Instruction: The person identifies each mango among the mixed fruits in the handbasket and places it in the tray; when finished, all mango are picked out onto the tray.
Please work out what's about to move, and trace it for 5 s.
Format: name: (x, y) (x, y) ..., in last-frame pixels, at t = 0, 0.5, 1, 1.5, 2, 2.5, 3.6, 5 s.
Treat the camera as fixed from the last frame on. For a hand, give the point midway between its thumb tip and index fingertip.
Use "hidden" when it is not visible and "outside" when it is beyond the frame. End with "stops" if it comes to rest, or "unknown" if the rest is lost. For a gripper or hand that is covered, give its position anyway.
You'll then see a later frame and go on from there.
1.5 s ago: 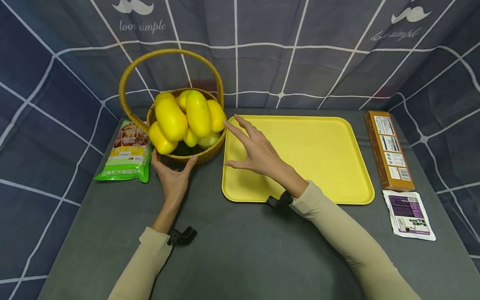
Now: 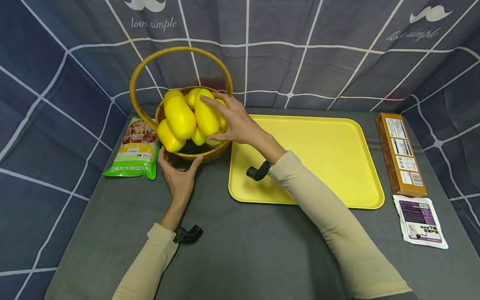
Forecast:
yellow mango: (206, 112) (207, 112) (213, 114) (239, 116) (260, 125) (257, 133) (253, 132) (251, 135)
right hand: (202, 118) (202, 118) (209, 120) (237, 121) (258, 128) (255, 132) (254, 130) (201, 119)

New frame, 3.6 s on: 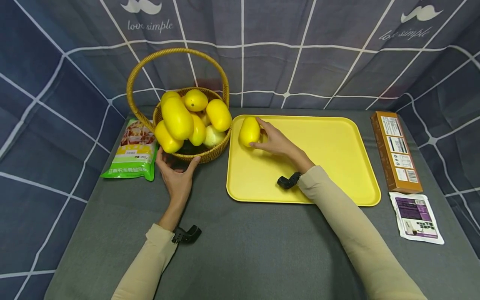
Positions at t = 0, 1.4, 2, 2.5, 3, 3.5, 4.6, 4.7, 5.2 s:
yellow mango: (177, 118) (177, 118) (177, 119) (176, 118) (185, 108) (228, 107) (277, 129) stops
right hand: (251, 130) (198, 119) (167, 122) (168, 123) (179, 114) (225, 115) (272, 133) stops

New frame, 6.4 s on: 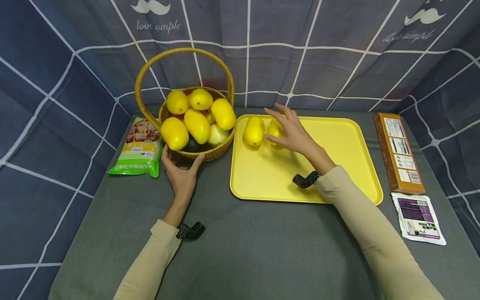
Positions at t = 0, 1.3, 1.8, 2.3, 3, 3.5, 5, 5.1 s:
yellow mango: (223, 114) (222, 114) (225, 115) (229, 116) (254, 114) (296, 113) (306, 132) (306, 132)
right hand: (264, 122) (215, 116) (218, 119) (222, 120) (249, 119) (291, 116) (301, 136) (301, 136)

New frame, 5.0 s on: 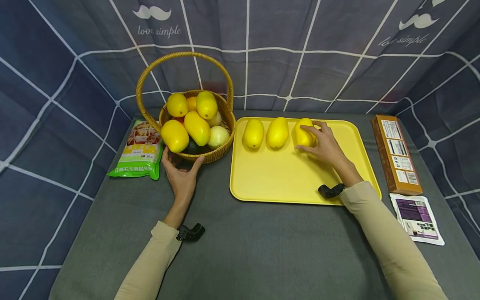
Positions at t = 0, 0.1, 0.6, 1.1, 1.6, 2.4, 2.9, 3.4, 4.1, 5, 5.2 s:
yellow mango: (206, 105) (206, 105) (206, 105) (206, 105) (206, 105) (203, 104) (206, 107) (214, 110) (227, 119) (254, 160) (255, 166)
right hand: (299, 138) (299, 138) (290, 132) (239, 127) (207, 116) (196, 111) (200, 113) (210, 117) (223, 131) (250, 173) (251, 179)

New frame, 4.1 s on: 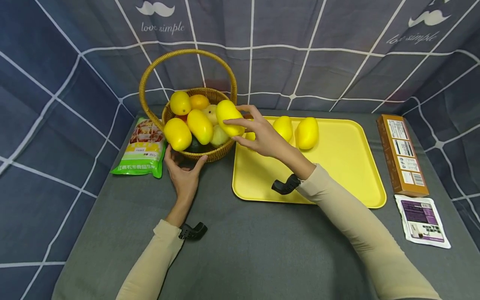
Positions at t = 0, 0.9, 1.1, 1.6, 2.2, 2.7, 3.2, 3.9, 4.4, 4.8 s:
yellow mango: (230, 118) (258, 159) (258, 166) (258, 168) (256, 168) stops
right hand: (227, 130) (254, 173) (254, 179) (254, 178) (251, 179) (247, 173) (218, 148) (192, 128) stops

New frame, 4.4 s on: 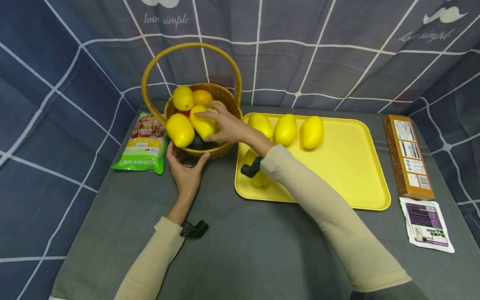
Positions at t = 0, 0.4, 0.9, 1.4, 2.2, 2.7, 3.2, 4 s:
yellow mango: (203, 122) (202, 122) (205, 121) (213, 122) (255, 136) (280, 152) (287, 165) (285, 166)
right hand: (196, 127) (197, 127) (200, 126) (210, 129) (253, 144) (279, 160) (286, 171) (283, 173)

